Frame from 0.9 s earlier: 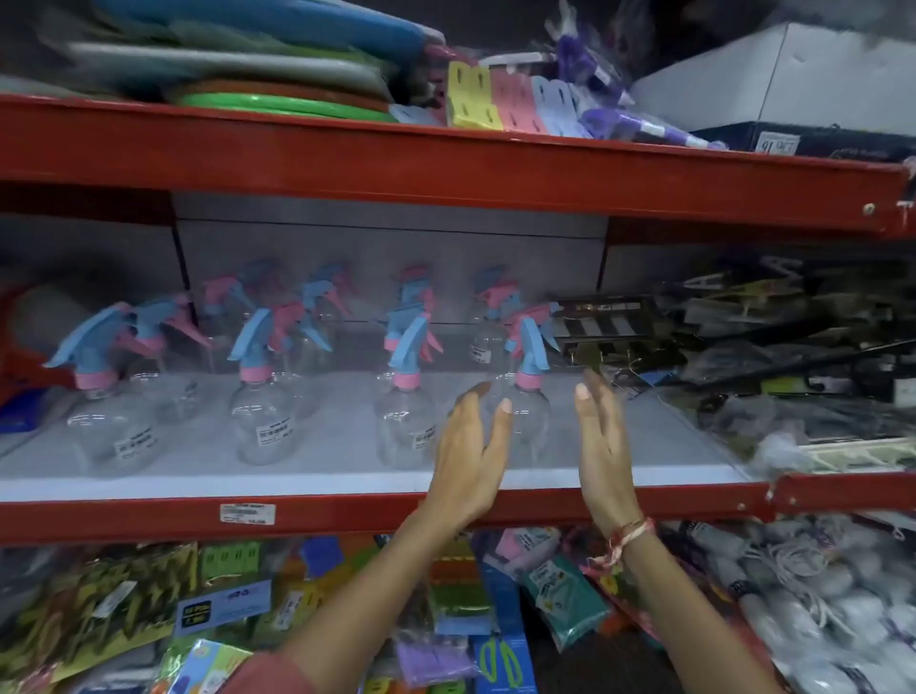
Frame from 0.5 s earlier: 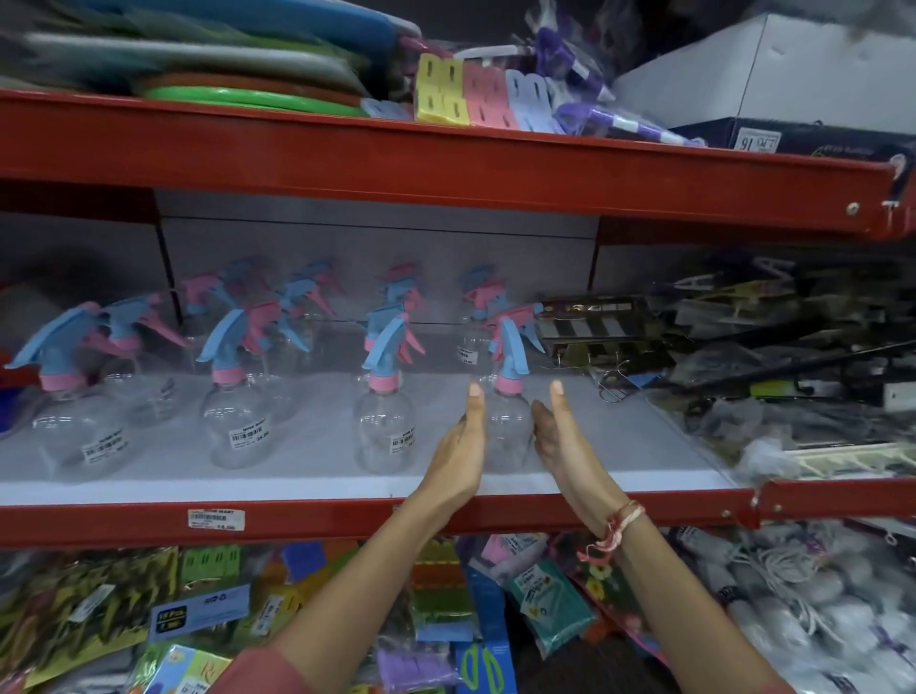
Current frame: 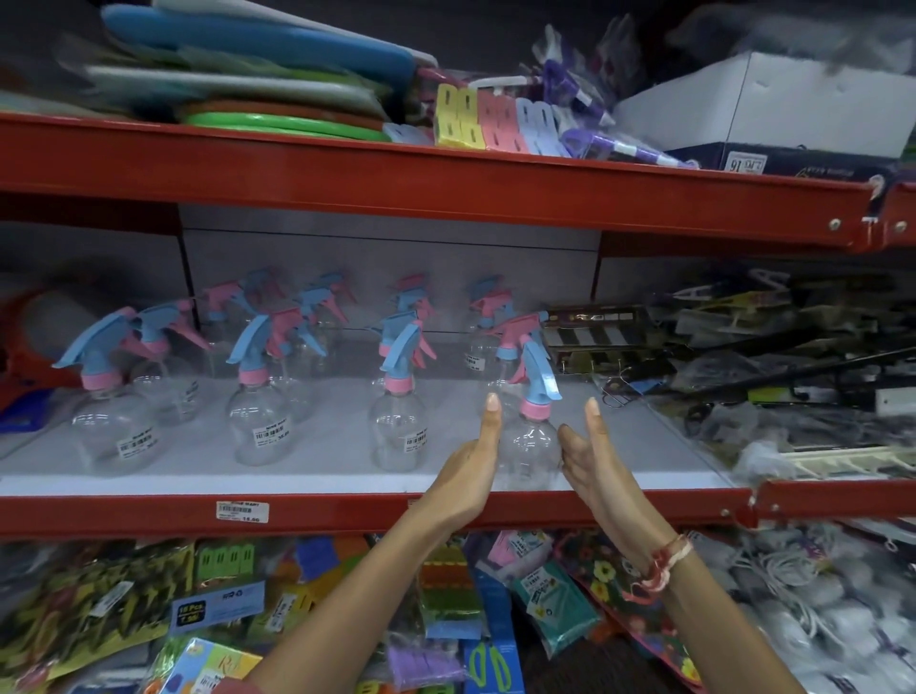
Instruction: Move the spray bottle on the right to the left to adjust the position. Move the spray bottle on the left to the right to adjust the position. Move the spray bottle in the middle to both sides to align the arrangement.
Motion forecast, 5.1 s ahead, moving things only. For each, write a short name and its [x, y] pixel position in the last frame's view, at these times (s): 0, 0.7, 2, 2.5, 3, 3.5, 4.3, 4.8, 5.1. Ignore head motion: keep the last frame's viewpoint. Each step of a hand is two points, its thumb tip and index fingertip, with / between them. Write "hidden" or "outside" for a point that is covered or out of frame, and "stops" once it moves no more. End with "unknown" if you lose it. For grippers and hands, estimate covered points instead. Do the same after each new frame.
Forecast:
clear spray bottle with blue and pink trigger: [398, 405] [390, 403] [397, 427] stops
clear spray bottle with blue and pink trigger: [259, 398] [259, 398] [251, 397] [235, 420] stops
clear spray bottle with blue and pink trigger: [110, 402] [110, 402] [110, 402] [110, 402] [110, 402] [96, 421] [65, 424] stops
left hand: [500, 396]/[501, 434] [337, 371]/[366, 400] [154, 365]/[221, 397] [95, 385]/[203, 418] outside/[45, 392] outside/[48, 422] outside/[57, 428] outside [94, 440]/[149, 450]
right hand: [587, 407]/[556, 417] [426, 387]/[412, 407] [266, 384]/[276, 418] [252, 407]/[268, 428] [121, 393]/[148, 400] [81, 412]/[118, 430] [63, 400]/[54, 450] [99, 411]/[83, 454] [298, 399]/[263, 407]

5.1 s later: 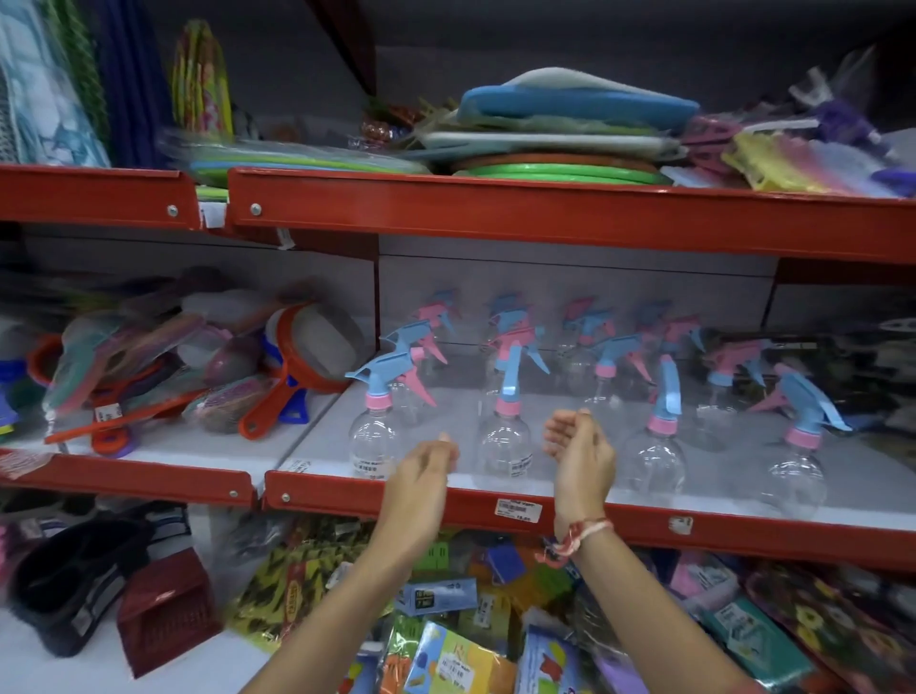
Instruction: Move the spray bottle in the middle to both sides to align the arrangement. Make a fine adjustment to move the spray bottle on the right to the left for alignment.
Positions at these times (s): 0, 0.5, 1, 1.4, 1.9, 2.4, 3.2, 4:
left hand: [445, 437]/[467, 449] [473, 399]/[474, 422] [465, 399]/[480, 431] [457, 420]/[485, 423] [643, 441]/[648, 481] [614, 408]/[610, 447] [775, 464]/[789, 488] [774, 416]/[742, 443]
right hand: [581, 413]/[550, 418] [557, 406]/[531, 426] [560, 413]/[538, 432] [605, 429]/[560, 439] [704, 421]/[669, 430] [728, 435]/[681, 453] [877, 434]/[810, 444] [910, 454]/[826, 474]

